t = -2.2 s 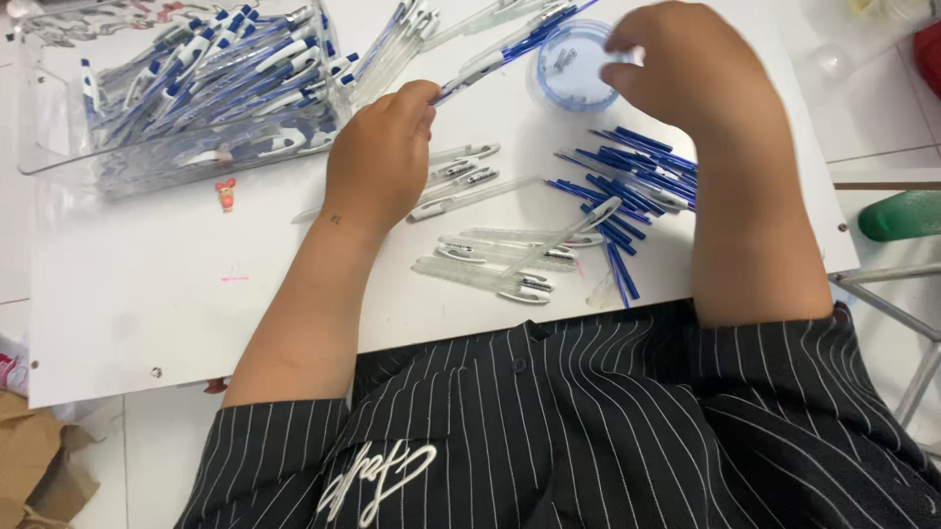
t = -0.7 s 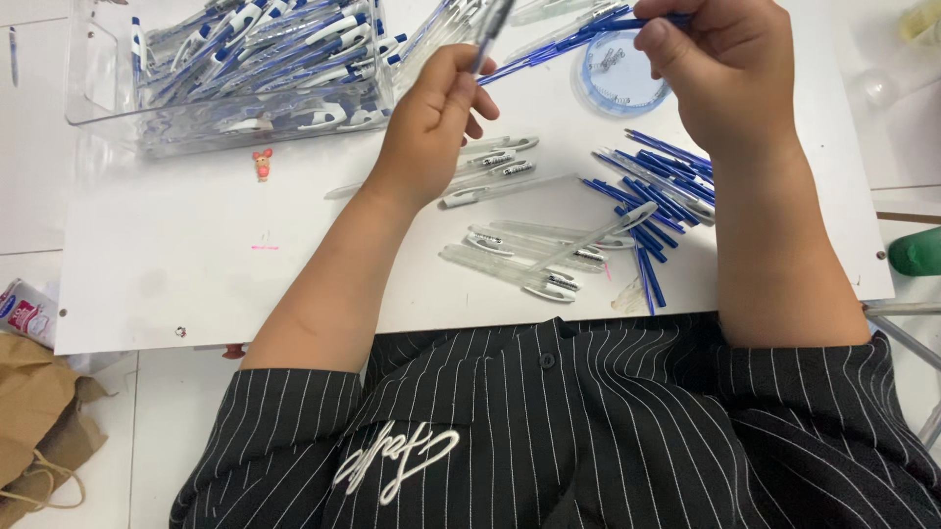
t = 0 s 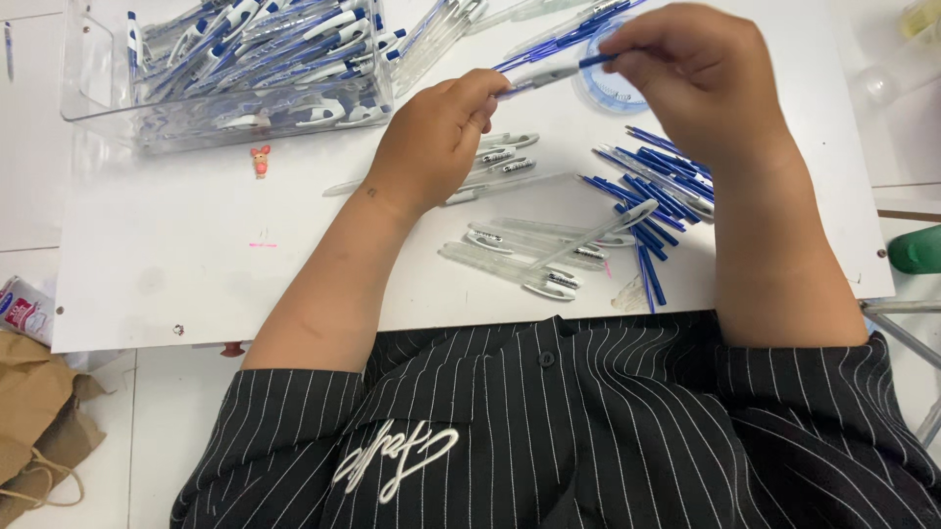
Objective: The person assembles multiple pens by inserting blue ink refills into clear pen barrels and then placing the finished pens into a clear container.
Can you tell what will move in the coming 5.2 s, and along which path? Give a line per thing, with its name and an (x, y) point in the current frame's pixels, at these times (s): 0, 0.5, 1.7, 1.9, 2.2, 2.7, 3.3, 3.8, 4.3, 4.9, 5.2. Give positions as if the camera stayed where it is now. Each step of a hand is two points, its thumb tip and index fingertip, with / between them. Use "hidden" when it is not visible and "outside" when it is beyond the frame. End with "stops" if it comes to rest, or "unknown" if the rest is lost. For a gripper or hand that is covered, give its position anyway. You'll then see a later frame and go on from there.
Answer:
clear pen barrel with white clip: (500, 141) (500, 141) (500, 141) (500, 141) (500, 141) (500, 141) (514, 137) (511, 126) (516, 120) (529, 101) (535, 106)
blue pen plunger: (600, 59) (590, 77) hidden hidden hidden hidden hidden hidden hidden hidden hidden
round blue dish of springs: (617, 73) (617, 73) (617, 73) (617, 73) (617, 73) (617, 73) (633, 60) (624, 64) stops
left hand: (482, 111)/(504, 98) (483, 117)/(510, 106) (493, 114)/(509, 98) (361, 38)/(374, 17) (223, 33)/(229, 12) (485, 147)/(469, 147) (485, 149)/(474, 156) (479, 130)/(472, 139) (479, 129)/(475, 135) (493, 112)/(489, 118) (496, 115)/(494, 120)
right hand: (618, 58)/(607, 46) (597, 77)/(584, 64) (606, 52)/(596, 65) outside/(676, 5) outside (697, 13)/(695, 13) (673, 47)/(680, 45) (673, 60)/(648, 61) (640, 57)/(646, 63) (596, 69)/(589, 72) (576, 88)/(568, 91)

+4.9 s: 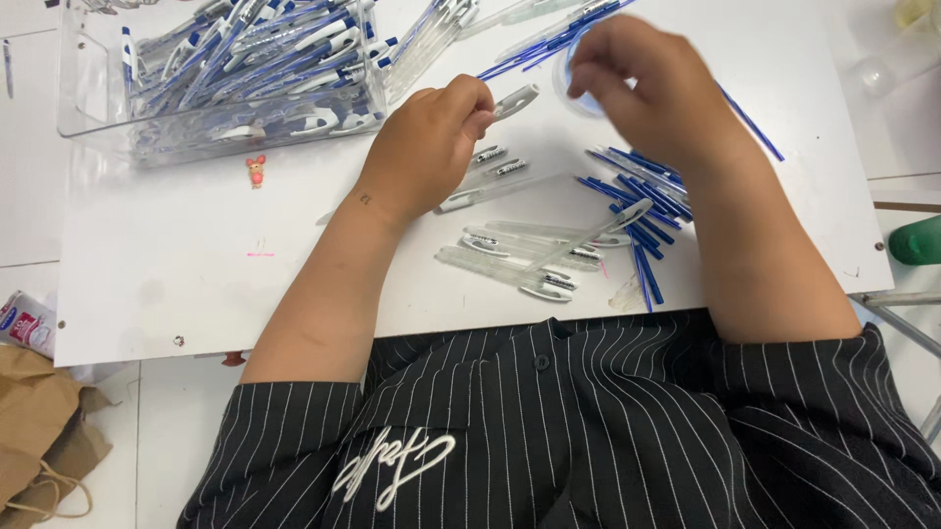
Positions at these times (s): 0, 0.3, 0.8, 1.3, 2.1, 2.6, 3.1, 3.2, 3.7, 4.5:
clear pen barrel with white clip: (503, 107) (510, 112) (513, 112) (484, 52) (500, 103) (504, 122) (495, 90) (493, 88) (494, 117) (502, 115)
thin blue ink refill: hidden hidden hidden hidden (580, 97) (597, 109) hidden hidden hidden hidden
left hand: (482, 115)/(479, 121) (486, 118)/(484, 123) (499, 125)/(491, 118) (460, 79)/(470, 66) (489, 121)/(489, 104) (498, 136)/(496, 119) (483, 115)/(481, 95) (479, 113)/(476, 95) (485, 133)/(481, 116) (492, 132)/(488, 112)
right hand: (584, 70)/(577, 73) (565, 89)/(557, 92) (550, 95)/(550, 78) (655, 111)/(662, 112) (613, 106)/(609, 104) (585, 116)/(575, 114) (604, 65)/(613, 59) (619, 81)/(631, 85) (625, 177)/(614, 181) (575, 113)/(571, 111)

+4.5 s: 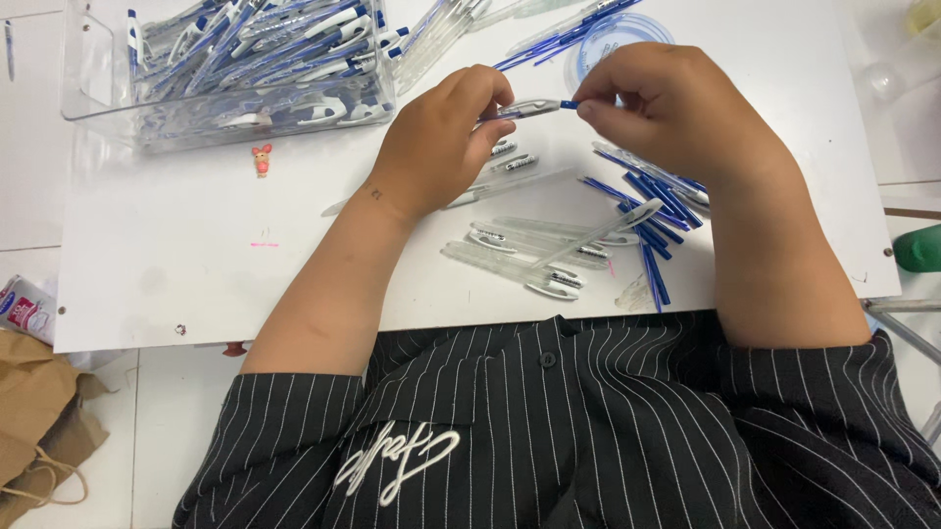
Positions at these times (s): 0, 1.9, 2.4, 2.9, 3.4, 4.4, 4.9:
clear pen barrel with white clip: hidden hidden (449, 157) (488, 114) (497, 119) (488, 128) (491, 112)
thin blue ink refill: hidden hidden hidden hidden hidden (580, 160) (601, 117)
left hand: (504, 127)/(501, 107) (445, 161)/(428, 161) (443, 164)/(437, 167) (492, 127)/(486, 117) (505, 131)/(498, 118) (496, 140)/(479, 122) (501, 126)/(491, 109)

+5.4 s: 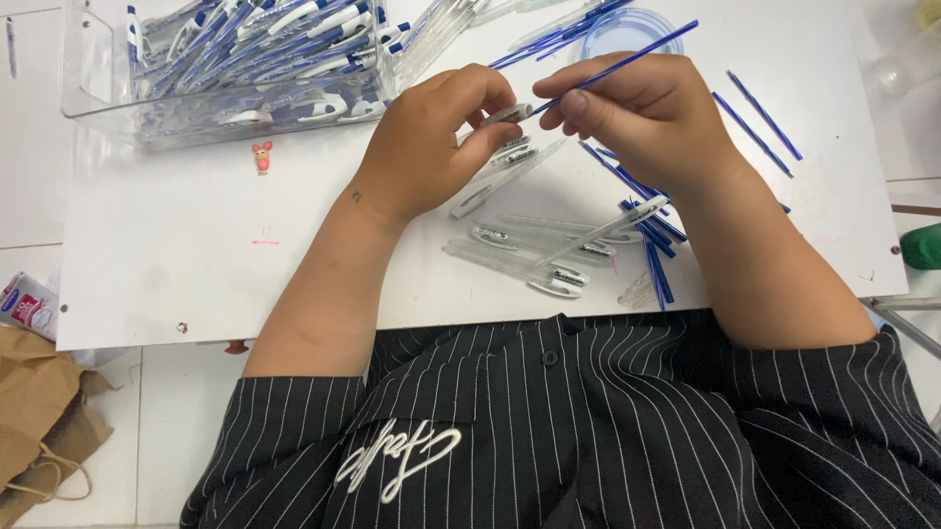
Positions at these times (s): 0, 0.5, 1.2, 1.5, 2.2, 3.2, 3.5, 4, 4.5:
clear pen barrel with white clip: (503, 116) (509, 116) (487, 114) (487, 116) (492, 124) (517, 128) (513, 121) (518, 90) (526, 93)
blue pen plunger: hidden hidden hidden (644, 118) (601, 95) (543, 123) (558, 111) (587, 67) hidden
left hand: (513, 129)/(504, 114) (519, 132)/(503, 116) (503, 125)/(488, 109) (502, 128)/(487, 111) (515, 134)/(507, 113) (523, 136)/(526, 115) (528, 135)/(527, 108) (493, 111)/(486, 117) (502, 118)/(501, 122)
right hand: (560, 100)/(543, 94) (545, 109)/(543, 130) (703, 142)/(682, 138) (679, 137)/(672, 134) (625, 118)/(622, 111) (546, 122)/(556, 122) (537, 122)/(544, 112) (605, 57)/(605, 54) (592, 71)/(595, 63)

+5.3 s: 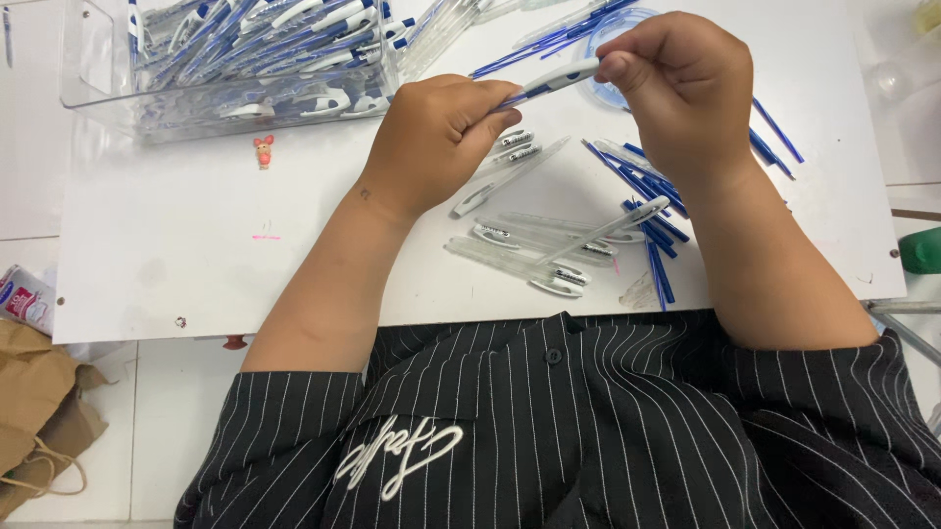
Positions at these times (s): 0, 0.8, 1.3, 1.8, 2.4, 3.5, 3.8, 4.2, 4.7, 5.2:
clear pen barrel with white clip: (506, 143) (506, 143) (506, 143) (494, 135) (506, 112) (527, 102) (507, 81) (512, 102) (507, 98) (508, 80)
thin blue ink refill: hidden hidden hidden hidden hidden (612, 165) (612, 165) (595, 167) (561, 141) (560, 107)
left hand: (511, 115)/(524, 102) (230, 5)/outside (404, 55)/(404, 16) (472, 140)/(469, 144) (481, 128)/(480, 115) (500, 122)/(504, 109) (482, 105)/(482, 94) (487, 122)/(482, 116) (488, 116)/(485, 108) (487, 110)/(486, 95)
right hand: (608, 54)/(606, 63) outside/(702, 9) unknown

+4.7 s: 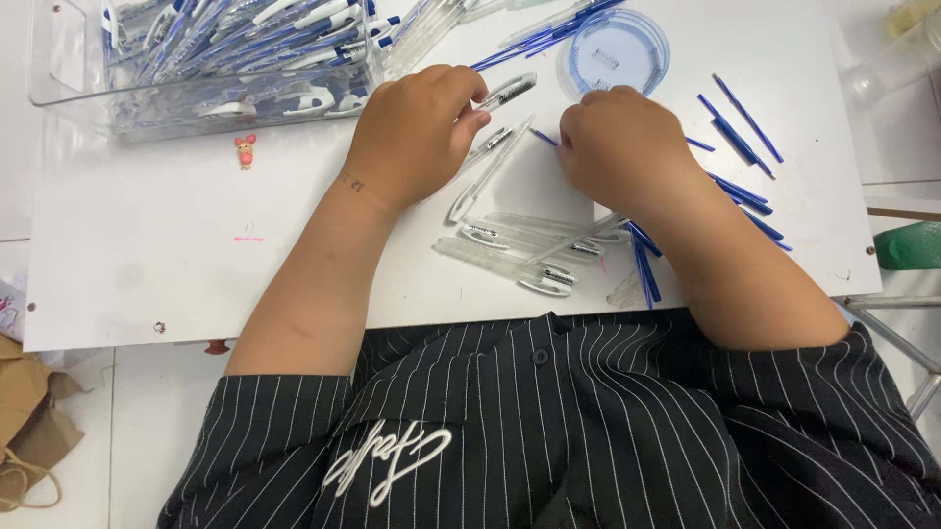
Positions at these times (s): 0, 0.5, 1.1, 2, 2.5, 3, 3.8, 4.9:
clear pen barrel with white clip: (497, 97) (497, 79) (506, 86) (507, 81) (515, 109) (518, 93) (524, 94) (510, 56)
thin blue ink refill: (550, 141) (549, 107) (622, 36) hidden hidden hidden hidden hidden
blue pen plunger: (735, 141) (735, 141) (735, 141) (735, 141) (725, 146) (583, 71) hidden hidden
left hand: (477, 115)/(474, 107) (476, 109)/(475, 94) (486, 112)/(486, 100) (484, 110)/(484, 88) (496, 126)/(486, 113) (496, 117)/(497, 97) (503, 116)/(503, 96) (472, 73)/(476, 57)
right hand: (572, 138)/(586, 157) (571, 114)/(579, 116) (651, 11)/(620, 26) (700, 43)/(720, 62) (722, 132)/(732, 129) (597, 76)/(585, 69) (592, 66)/(562, 43) (618, 46)/(616, 29)

